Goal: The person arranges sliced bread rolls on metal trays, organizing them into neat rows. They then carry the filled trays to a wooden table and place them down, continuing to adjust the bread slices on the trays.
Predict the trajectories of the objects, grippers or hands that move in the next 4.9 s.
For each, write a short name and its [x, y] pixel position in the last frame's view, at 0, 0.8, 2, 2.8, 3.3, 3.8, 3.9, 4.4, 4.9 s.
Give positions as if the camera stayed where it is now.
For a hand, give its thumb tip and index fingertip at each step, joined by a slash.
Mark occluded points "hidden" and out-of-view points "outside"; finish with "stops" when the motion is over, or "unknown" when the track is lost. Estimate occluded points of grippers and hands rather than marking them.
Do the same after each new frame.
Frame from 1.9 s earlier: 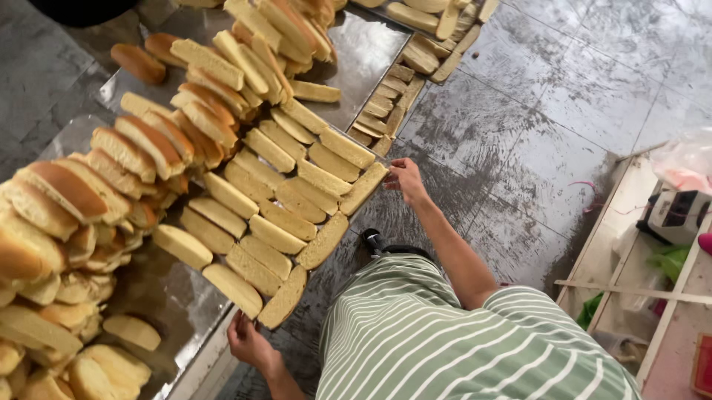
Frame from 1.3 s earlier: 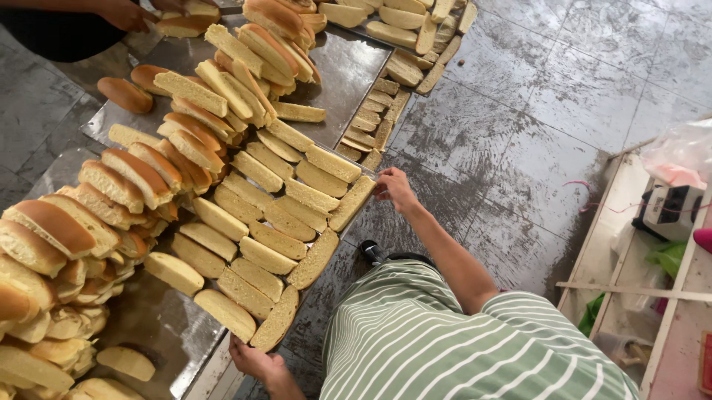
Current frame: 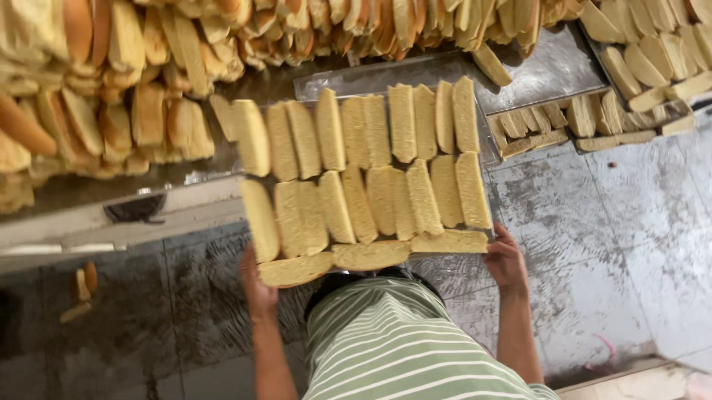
metal tray filled with bread slices: [362, 183] [187, 375] [167, 175] [196, 168] [195, 223] stops
bunch of sliced bread rolls: hidden hidden hidden hidden hidden [462, 46] [462, 46] [435, 51] [390, 76]
left hand: [250, 250]/[258, 238] outside [181, 223]/[190, 223] [190, 170]/[176, 160] [232, 240]/[229, 231] [294, 171]/[292, 161] [311, 185]/[311, 174] [366, 174]/[366, 159] [379, 120]/[361, 114]
right hand: [490, 244]/[486, 221] [335, 294]/[320, 285] [327, 189]/[327, 188] [335, 179]/[326, 180] [430, 208]/[426, 205] [468, 127]/[470, 124] [470, 105]/[479, 102] [461, 55]/[473, 54] [413, 77]/[420, 93]

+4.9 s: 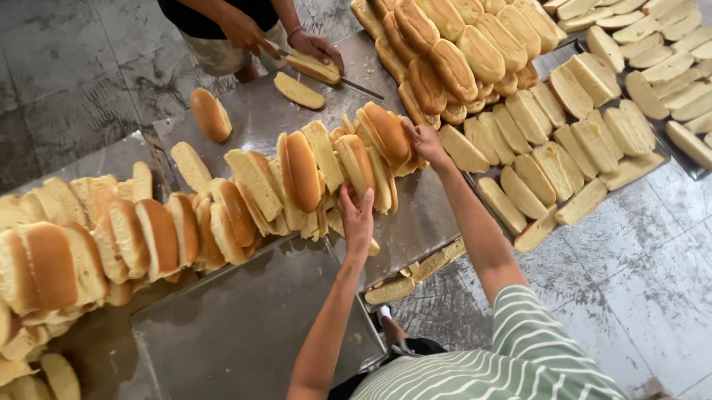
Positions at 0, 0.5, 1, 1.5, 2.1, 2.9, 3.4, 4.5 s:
bunch of sliced bread rolls: [378, 150] [384, 126] [416, 123] [437, 135] [385, 209] [381, 190] stops
bread slice: hidden hidden hidden hidden hidden [304, 198] [296, 194] [321, 189]
left hand: [370, 190]/[348, 179] [391, 144]/[366, 136] [423, 129]/[398, 122] [447, 139]/[410, 119] [364, 210]/[342, 185] [286, 209]/[271, 193] [299, 205]/[286, 189] [298, 197]/[287, 197]
right hand: [402, 123]/[410, 137] [416, 118]/[407, 114] [443, 116]/[437, 104] [477, 129]/[455, 129] [418, 197]/[403, 193] [311, 224]/[304, 184] [306, 202]/[307, 177] [332, 188]/[334, 178]

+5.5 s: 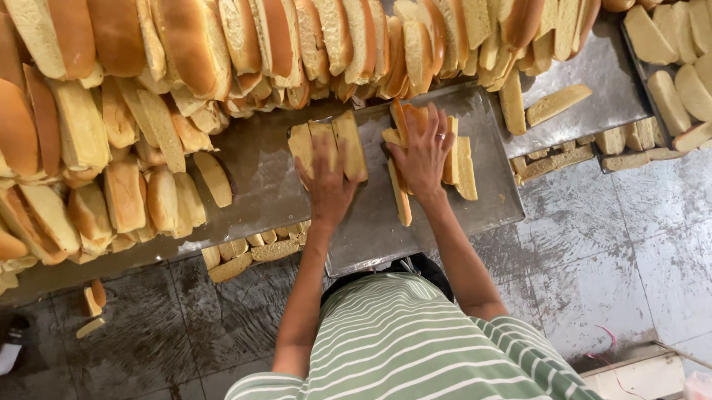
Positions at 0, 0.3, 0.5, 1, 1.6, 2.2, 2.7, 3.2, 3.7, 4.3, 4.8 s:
sliced bread roll: [414, 124] [429, 121] [381, 167] [325, 230] [332, 232] [326, 235] [329, 238] [331, 251] stops
bread slice: [399, 194] [399, 194] [399, 194] [399, 194] [399, 194] [399, 194] [399, 194] [400, 204] [384, 171] [377, 162] [359, 158]
left hand: [364, 172]/[343, 138] [356, 189]/[347, 148] [355, 186]/[345, 154] [324, 233]/[302, 218] [317, 236]/[298, 219] [310, 238]/[293, 223] [315, 241]/[296, 226] [352, 214]/[344, 196] [368, 187]/[358, 154] [374, 198]/[354, 153] [382, 187]/[380, 159]
right hand: [391, 144]/[411, 112] [430, 136]/[443, 117] [387, 184]/[396, 162] [342, 263]/[328, 229] [356, 229]/[363, 209] [336, 274]/[324, 245] [352, 240]/[359, 211] [405, 218]/[410, 199] [390, 176]/[396, 165] [389, 168]/[392, 152] [411, 184]/[424, 170]

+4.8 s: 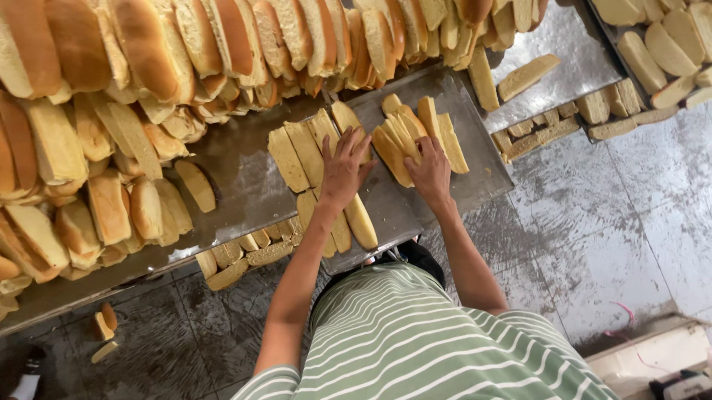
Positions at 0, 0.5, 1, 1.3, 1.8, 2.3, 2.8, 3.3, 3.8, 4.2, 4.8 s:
bunch of sliced bread rolls: [421, 136] [421, 136] [421, 136] [421, 136] [421, 136] [421, 136] [421, 136] [421, 136] [421, 136] [421, 136] [444, 131]
bread slice: [392, 154] [372, 160] [370, 198] [367, 197] [368, 215] stops
bread slice: hidden [387, 142] [387, 142] [387, 142] [387, 142] [383, 144] [366, 121] [374, 137] stops
left hand: [375, 162]/[370, 135] [350, 189]/[345, 174] [370, 207]/[363, 191] [384, 234]/[375, 210] [357, 235]/[357, 196] [377, 239]/[376, 204] [369, 199]/[364, 175] [365, 159]/[358, 132] [383, 155]/[377, 124] [377, 165]/[374, 135] [371, 179]/[365, 155]
right hand: [406, 157]/[417, 141] [383, 181]/[388, 156] [390, 184]/[396, 181] [393, 186]/[396, 182] [380, 186]/[380, 176] [389, 176]/[406, 146] [379, 140]/[379, 118] [392, 142]/[401, 119] [386, 139]/[394, 112] [401, 119]/[408, 112] [428, 150]/[462, 126]

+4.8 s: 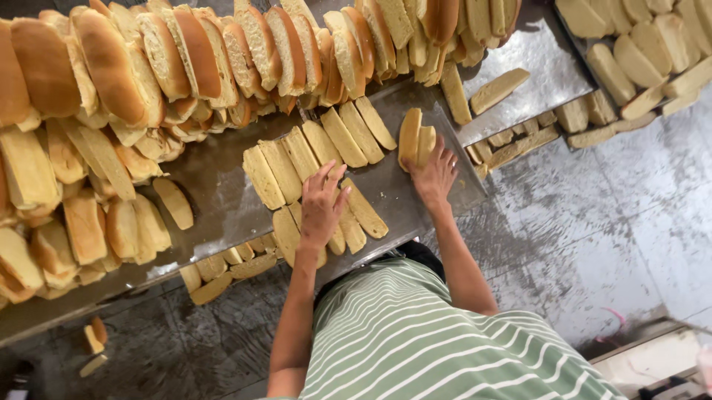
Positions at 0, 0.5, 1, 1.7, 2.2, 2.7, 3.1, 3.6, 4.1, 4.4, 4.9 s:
long bread slice: [455, 93] [455, 93] [455, 93] [455, 93] [455, 93] [455, 93] [455, 93] [474, 139] [386, 242] [382, 243] [377, 251]
long bread slice: [498, 90] [498, 90] [498, 90] [498, 90] [498, 90] [498, 90] [498, 90] [509, 127] [404, 218] [398, 231] [397, 244]
left hand: [349, 189]/[343, 166] [389, 192]/[386, 174] [404, 191]/[404, 176] [408, 168]/[408, 151] [399, 167]/[404, 147] [415, 176]/[409, 152] [412, 176]/[407, 154] [407, 201]/[406, 190] [379, 223]/[357, 206] [375, 219]/[355, 197] [380, 235]/[363, 215]
right hand: [406, 159]/[439, 134] [413, 154]/[435, 134] [406, 140]/[417, 121] [421, 153]/[442, 132] [416, 142]/[429, 130] [421, 152]/[431, 129] [455, 143]/[465, 130] [442, 154]/[461, 137] [394, 241]/[389, 220] [407, 243]/[394, 215] [418, 180]/[424, 157]

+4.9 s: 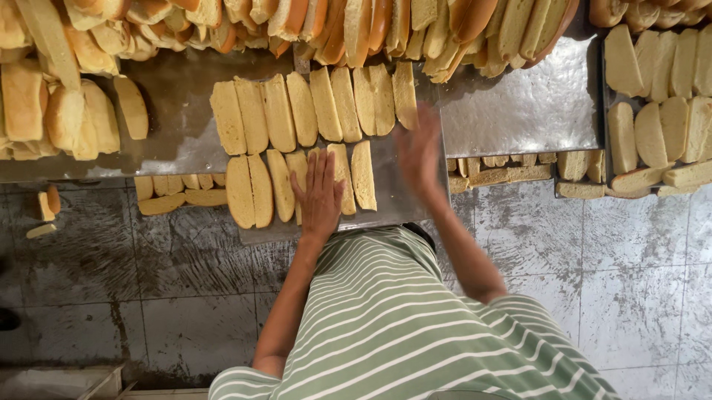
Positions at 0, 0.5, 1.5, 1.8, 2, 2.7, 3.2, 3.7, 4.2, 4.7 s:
sliced bread roll with brown crust: hidden hidden [437, 173] [432, 179] [429, 177] [427, 170] [434, 194] stops
bread slice: hidden hidden hidden hidden hidden hidden hidden hidden [417, 123] [409, 107]
left hand: [343, 180]/[331, 154] [343, 177]/[338, 156] [375, 170]/[371, 141] [381, 183]/[380, 174] [378, 186]/[378, 175] [372, 184]/[373, 165] [405, 204]/[405, 175] [396, 212]/[410, 186] [379, 194]/[383, 179] [374, 197]/[377, 183]
right hand: [398, 134]/[413, 111] [473, 12]/outside [422, 165]/[433, 152] [404, 175]/[432, 157] [401, 175]/[424, 159] [405, 167]/[413, 150] [489, 50]/[530, 30] [468, 25]/[490, 6] [414, 138]/[427, 130] [441, 79]/[446, 79]

